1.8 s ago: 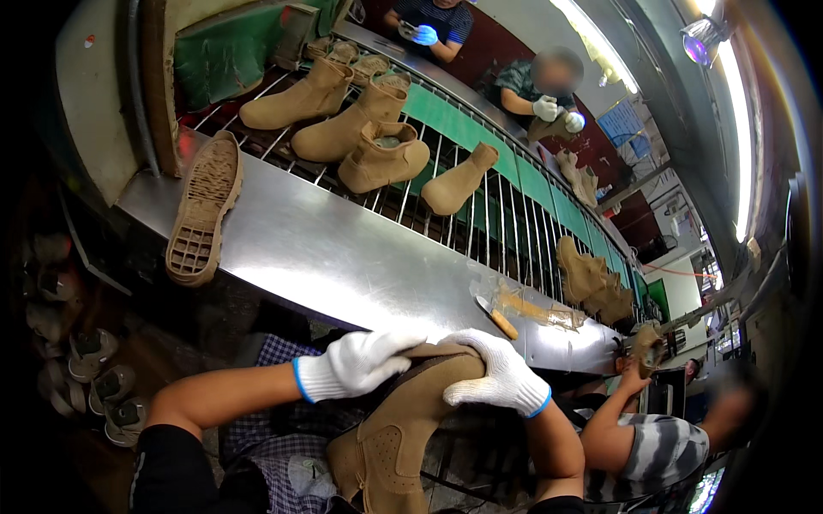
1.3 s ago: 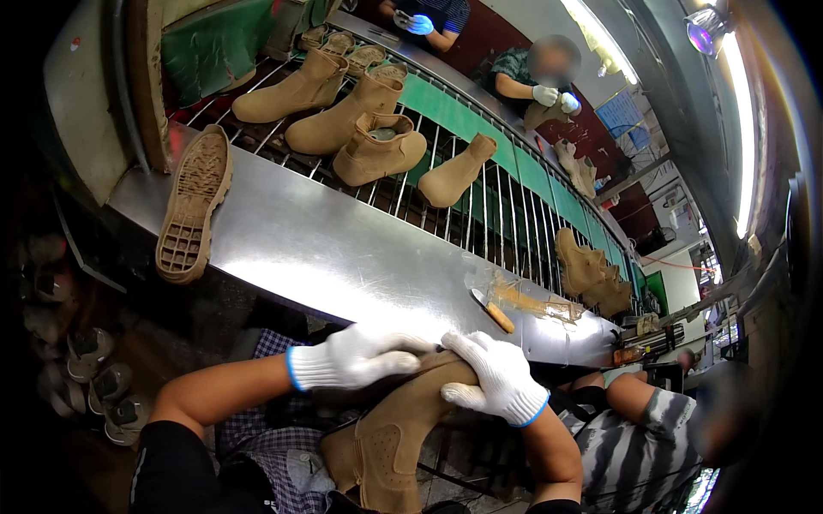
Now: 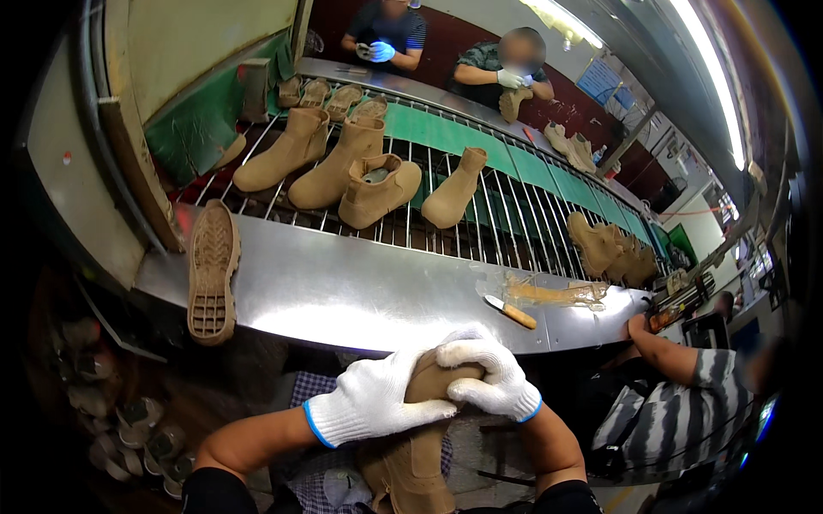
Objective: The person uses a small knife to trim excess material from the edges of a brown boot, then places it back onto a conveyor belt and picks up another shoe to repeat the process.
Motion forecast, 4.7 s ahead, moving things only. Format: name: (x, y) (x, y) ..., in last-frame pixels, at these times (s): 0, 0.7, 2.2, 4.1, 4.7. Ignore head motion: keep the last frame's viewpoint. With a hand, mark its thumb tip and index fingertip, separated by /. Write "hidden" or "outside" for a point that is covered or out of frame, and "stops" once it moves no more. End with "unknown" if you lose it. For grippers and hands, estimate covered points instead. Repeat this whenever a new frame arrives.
brown ankle boot: (418, 437) (372, 413) (372, 411) (420, 310) (470, 292)
left hand: (450, 412)/(426, 346) (374, 366)/(377, 325) (372, 305)/(372, 313) (400, 374)/(380, 277) (456, 346)/(427, 262)
right hand: (446, 404)/(445, 333) (409, 381)/(408, 342) (375, 379)/(403, 320) (473, 375)/(466, 239) (508, 323)/(489, 254)

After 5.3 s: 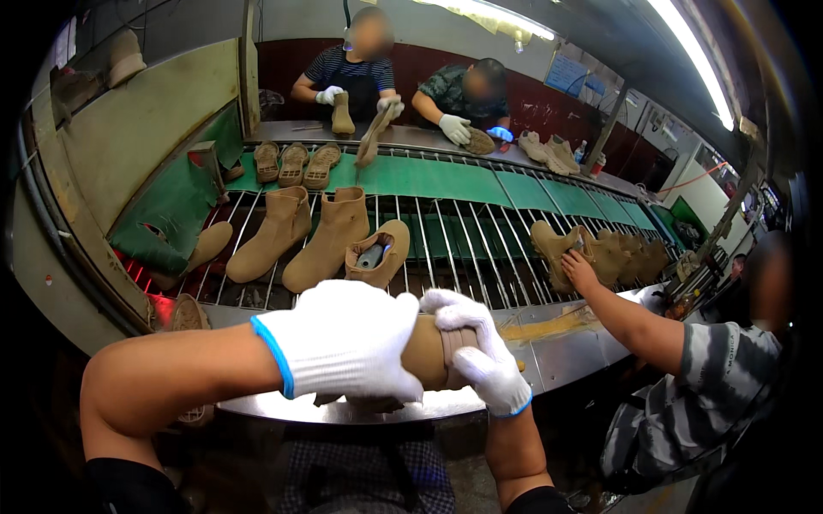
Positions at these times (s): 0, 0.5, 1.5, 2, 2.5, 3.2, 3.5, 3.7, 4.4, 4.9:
brown ankle boot: (427, 356) (298, 351) (365, 382) (377, 374) (375, 379) (374, 378) (375, 377) (375, 380) (378, 389) (378, 396)
small wooden-handled knife: hidden hidden (358, 387) (367, 389) (414, 366) (403, 355) (405, 348) (403, 350) (471, 355) (444, 365)
left hand: (419, 399)/(378, 327) (299, 350)/(260, 309) (354, 409)/(319, 357) (354, 404)/(340, 347) (352, 404)/(359, 361) (353, 399)/(356, 350) (360, 392)/(360, 340) (357, 395)/(360, 349) (427, 353)/(440, 311) (320, 402)/(303, 353)
right hand: (453, 361)/(438, 322) (495, 359)/(495, 333) (357, 404)/(380, 395) (376, 404)/(400, 394) (418, 376)/(437, 364) (404, 372)/(425, 361) (408, 369)/(424, 351) (407, 364)/(421, 347) (458, 365)/(473, 353) (433, 372)/(440, 361)

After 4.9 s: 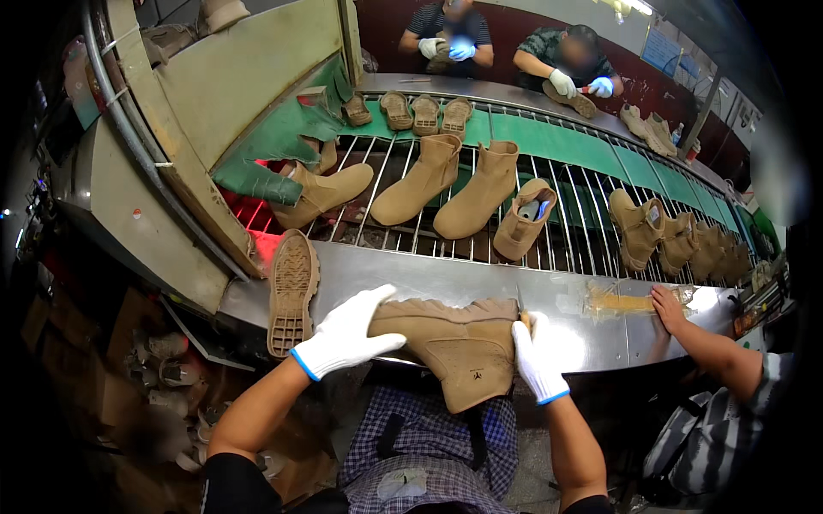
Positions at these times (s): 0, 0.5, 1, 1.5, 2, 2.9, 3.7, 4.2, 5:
brown ankle boot: (457, 344) (470, 343) (466, 338) (467, 342) (438, 333) (439, 328) (449, 303) (455, 297) (444, 323)
small wooden-handled knife: (526, 321) (496, 338) (476, 324) (499, 333) (458, 341) (443, 333) (419, 324) (412, 320) (462, 309)
left hand: (399, 341)/(390, 291) (449, 348)/(457, 302) (445, 339)/(453, 293) (439, 341)/(459, 314) (409, 311)/(419, 289) (396, 343)/(398, 285) (402, 335)/(378, 280) (395, 333)/(376, 278) (459, 308)/(462, 261)
right hand: (513, 328)/(521, 319) (491, 354)/(491, 349) (475, 334)/(481, 340) (502, 343)/(508, 346) (457, 356)/(474, 345) (443, 350)/(464, 343) (417, 342)/(442, 338) (411, 344)/(435, 333) (458, 318)/(471, 325)

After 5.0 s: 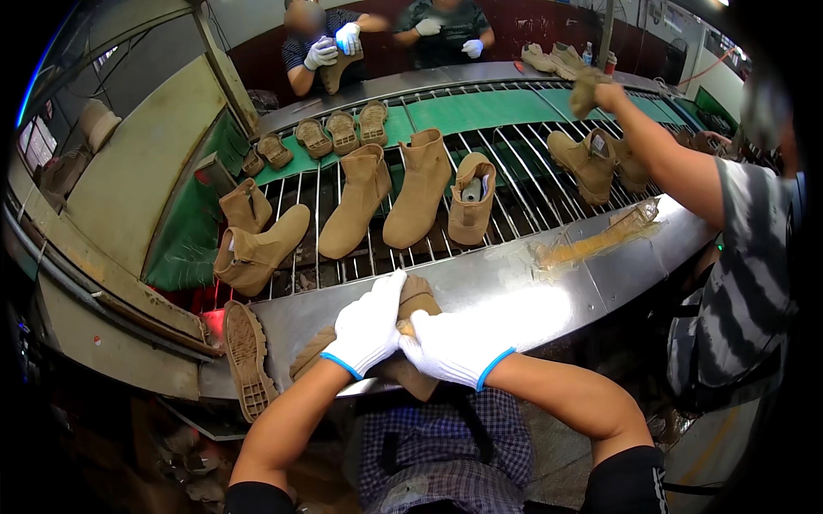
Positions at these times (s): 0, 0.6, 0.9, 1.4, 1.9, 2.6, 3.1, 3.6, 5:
brown ankle boot: (401, 341) (399, 345) (391, 347) (398, 370) (404, 369) (398, 345) (424, 335) (388, 282) (549, 168)
small wooden-handled knife: (405, 328) (444, 319) (413, 313) (452, 371) (504, 318) (522, 301) stops
brown ankle boot: (472, 199) (472, 199) (472, 199) (472, 199) (472, 199) (472, 199) (472, 199) (472, 199) (484, 187)
left hand: (410, 321)/(397, 273) (420, 324)/(397, 266) (414, 316)/(397, 270) (425, 357)/(415, 295) (411, 380)/(419, 333) (370, 417)/(359, 391) (402, 396)/(389, 357) (329, 328)/(315, 278) (351, 368)/(342, 350)
right hand: (407, 336)/(426, 335) (441, 330)/(455, 330) (415, 328)/(432, 326) (453, 382)/(464, 368) (500, 332)/(515, 321) (409, 341)/(392, 310) (457, 319)/(447, 304) (448, 287)/(404, 295) (506, 173)/(507, 183)

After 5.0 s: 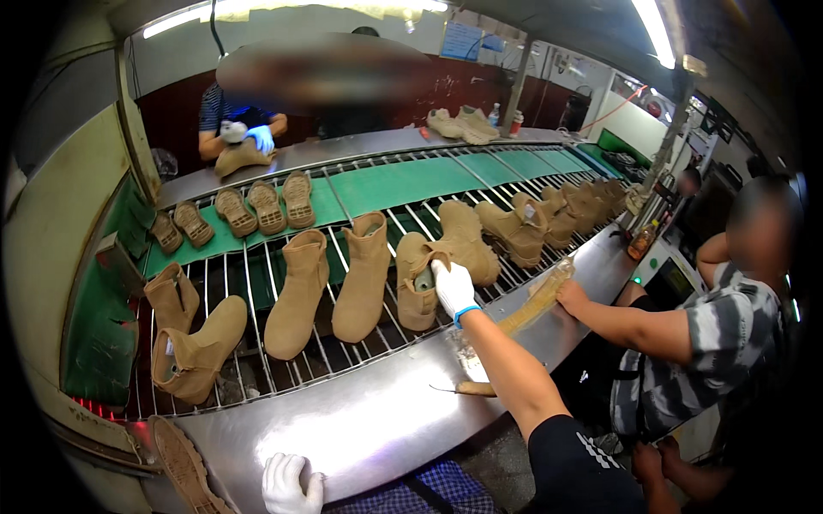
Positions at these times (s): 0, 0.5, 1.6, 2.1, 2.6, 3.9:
brown ankle boot: (417, 280) (383, 482) (429, 498) (432, 484) (503, 501) (489, 505)
brown rubber sole: (188, 468) (188, 468) hidden outside (445, 471) (444, 475)
left hand: (316, 471)/(303, 456) (273, 462)/(288, 432) unknown
right hand: (435, 260)/(434, 268) (427, 478)/(403, 464) (439, 473)/(411, 482) (429, 468)/(411, 477) (505, 473)/(467, 485) (495, 485)/(456, 493)

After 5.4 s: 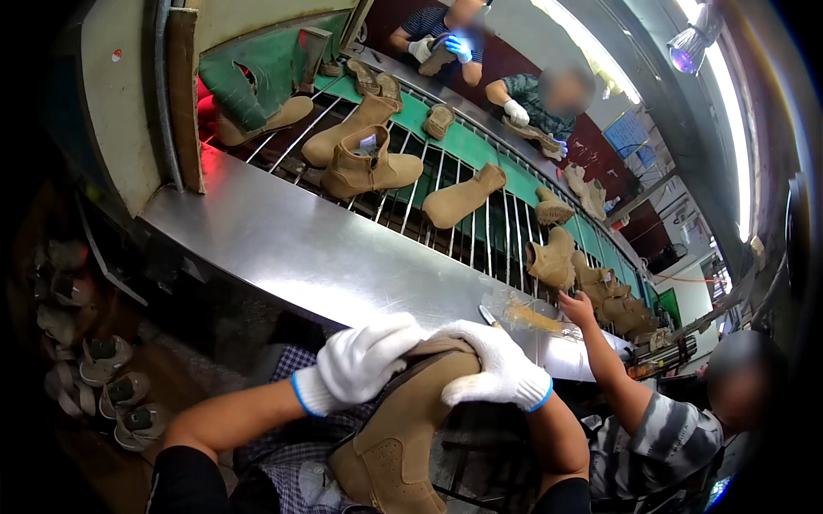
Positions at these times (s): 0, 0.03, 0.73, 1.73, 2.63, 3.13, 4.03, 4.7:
brown ankle boot: (401, 434) (401, 435) (402, 437) (414, 416) (345, 393) (347, 387) (341, 394) (337, 394)
brown rubber sole: (431, 348) (433, 348) (428, 363) (413, 368) (392, 375) (377, 334) (379, 343) (372, 336)
left hand: (404, 365)/(415, 335) (416, 353)/(425, 327) (413, 376)/(448, 340) (410, 440)/(409, 350) (349, 340)/(366, 302) (351, 344)/(364, 307) (385, 315)/(379, 315) (358, 339)/(359, 295)
right hand: (437, 398)/(432, 333) (437, 402)/(432, 332) (446, 394)/(458, 333) (467, 414)/(464, 308) (375, 372)/(388, 326) (374, 332)/(379, 309) (375, 372)/(383, 341) (349, 362)/(379, 315)

